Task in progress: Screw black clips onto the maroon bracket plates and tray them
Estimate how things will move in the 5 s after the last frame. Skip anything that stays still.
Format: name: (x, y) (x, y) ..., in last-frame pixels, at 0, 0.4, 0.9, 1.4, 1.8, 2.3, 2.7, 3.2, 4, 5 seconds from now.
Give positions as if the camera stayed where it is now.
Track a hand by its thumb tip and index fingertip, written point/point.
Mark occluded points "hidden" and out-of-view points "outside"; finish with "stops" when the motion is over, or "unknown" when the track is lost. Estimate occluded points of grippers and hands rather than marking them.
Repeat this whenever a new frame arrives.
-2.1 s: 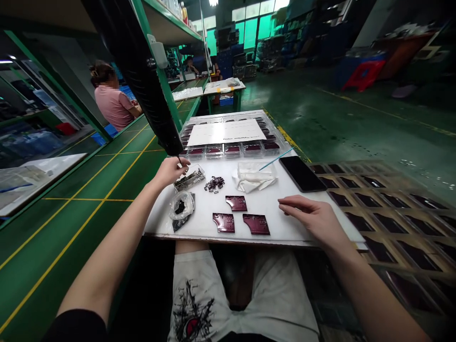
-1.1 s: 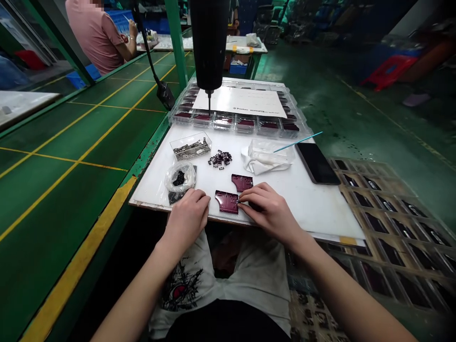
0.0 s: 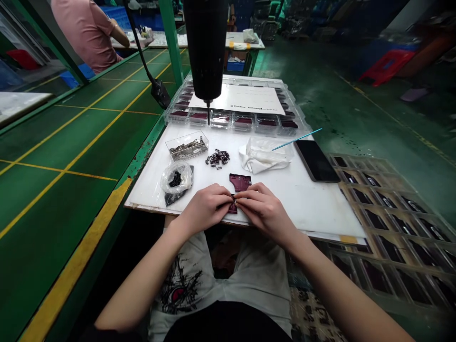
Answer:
left hand: (230, 203)/(235, 204) (231, 203)/(235, 205) (229, 200)/(233, 197) (229, 201)/(233, 199) (230, 202)/(234, 199) (232, 200)/(236, 198) (230, 201)/(234, 198) (229, 201)/(233, 198) (216, 188)/(220, 186) (183, 145)/(187, 146)
right hand: (240, 205)/(233, 204) (240, 204)/(234, 203) (241, 205)/(235, 204) (241, 205)/(235, 205) (241, 205)/(235, 205) (241, 205)/(235, 204) (241, 205)/(235, 204) (241, 204)/(236, 204) (224, 168)/(217, 171) (279, 186)/(269, 186)

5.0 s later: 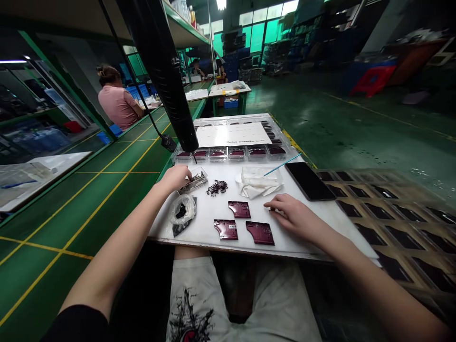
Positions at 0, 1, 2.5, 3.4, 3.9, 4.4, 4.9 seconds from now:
small black clip: (266, 206) (252, 202) (248, 205) (247, 205) (248, 206) hidden hidden
left hand: (187, 181)/(191, 181) (220, 204)/(223, 207) (244, 208)/(249, 210) (243, 207)/(246, 207) (242, 208)/(246, 205) (184, 201)/(187, 201) (178, 182)/(184, 181)
right hand: (273, 210)/(265, 210) (256, 207)/(250, 208) (252, 209)/(247, 210) (252, 209)/(247, 209) (253, 209)/(247, 210) (235, 193)/(230, 193) (227, 190)/(223, 194)

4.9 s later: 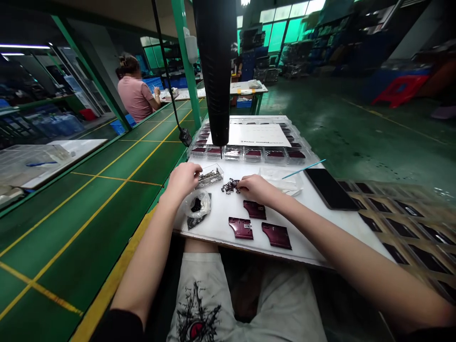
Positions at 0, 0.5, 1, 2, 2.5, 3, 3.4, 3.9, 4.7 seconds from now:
small black clip: hidden hidden (308, 218) (298, 230) (293, 232) (290, 233) (290, 231) (291, 233) hidden
left hand: (196, 176)/(201, 176) (203, 175)/(208, 177) (203, 174)/(206, 177) (245, 211)/(240, 211) (227, 207)/(228, 212) (286, 238)/(290, 240) (288, 236)/(291, 238) (282, 233)/(286, 231) (197, 202)/(200, 203)
right hand: (244, 189)/(238, 193) (301, 217)/(294, 216) (310, 222)/(306, 221) (303, 236)/(299, 233) (299, 237)/(293, 237) (298, 239)/(290, 236) (299, 238)/(288, 235) (299, 238)/(290, 236) (246, 7)/(185, 47)

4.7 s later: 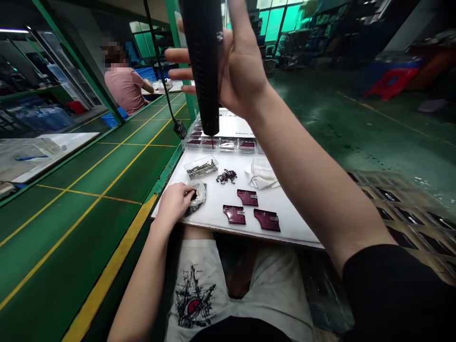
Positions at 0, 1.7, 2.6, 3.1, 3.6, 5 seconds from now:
black electric screwdriver: (204, 62) hidden (262, 172) (254, 170) (335, 152) (364, 203)
left hand: (193, 192)/(196, 193) (241, 216)/(241, 211) (238, 213)/(241, 216) (238, 213)/(240, 216) (193, 196)/(194, 198) (296, 247)/(291, 244)

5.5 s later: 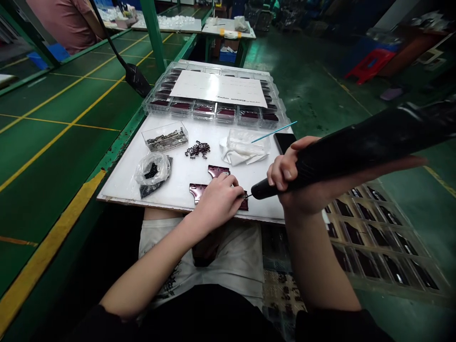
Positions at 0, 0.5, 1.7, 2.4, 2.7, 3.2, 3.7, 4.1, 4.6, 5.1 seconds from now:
black electric screwdriver: (346, 152) hidden (297, 136) (325, 132) (339, 121) (343, 125) (352, 130) (348, 136) (312, 107) (276, 113)
left hand: (242, 197)/(242, 198) (240, 195)/(242, 200) (242, 196)/(242, 200) (154, 168)/(156, 169) (146, 167)/(152, 167) (230, 209)/(229, 207) (233, 211)/(234, 207) (234, 205)/(238, 195) (225, 172)/(227, 173) (223, 172)/(226, 174)

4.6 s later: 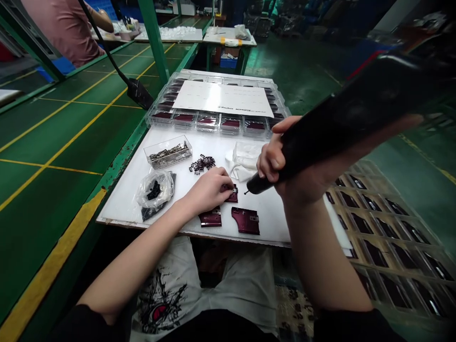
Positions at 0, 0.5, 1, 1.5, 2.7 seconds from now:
black electric screwdriver: (335, 128) (290, 131) (288, 134) (272, 137) outside
maroon bracket plate: (231, 194) (230, 193) (231, 195) (230, 194) (202, 204)
left hand: (232, 191)/(234, 191) (231, 190)/(234, 192) (231, 190)/(232, 193) (231, 190)/(233, 192) (210, 202)/(207, 198)
right hand: (426, 105)/(271, 134) (343, 125)/(250, 136) (327, 131)/(245, 146) (307, 123)/(235, 147) (249, 217)/(248, 199)

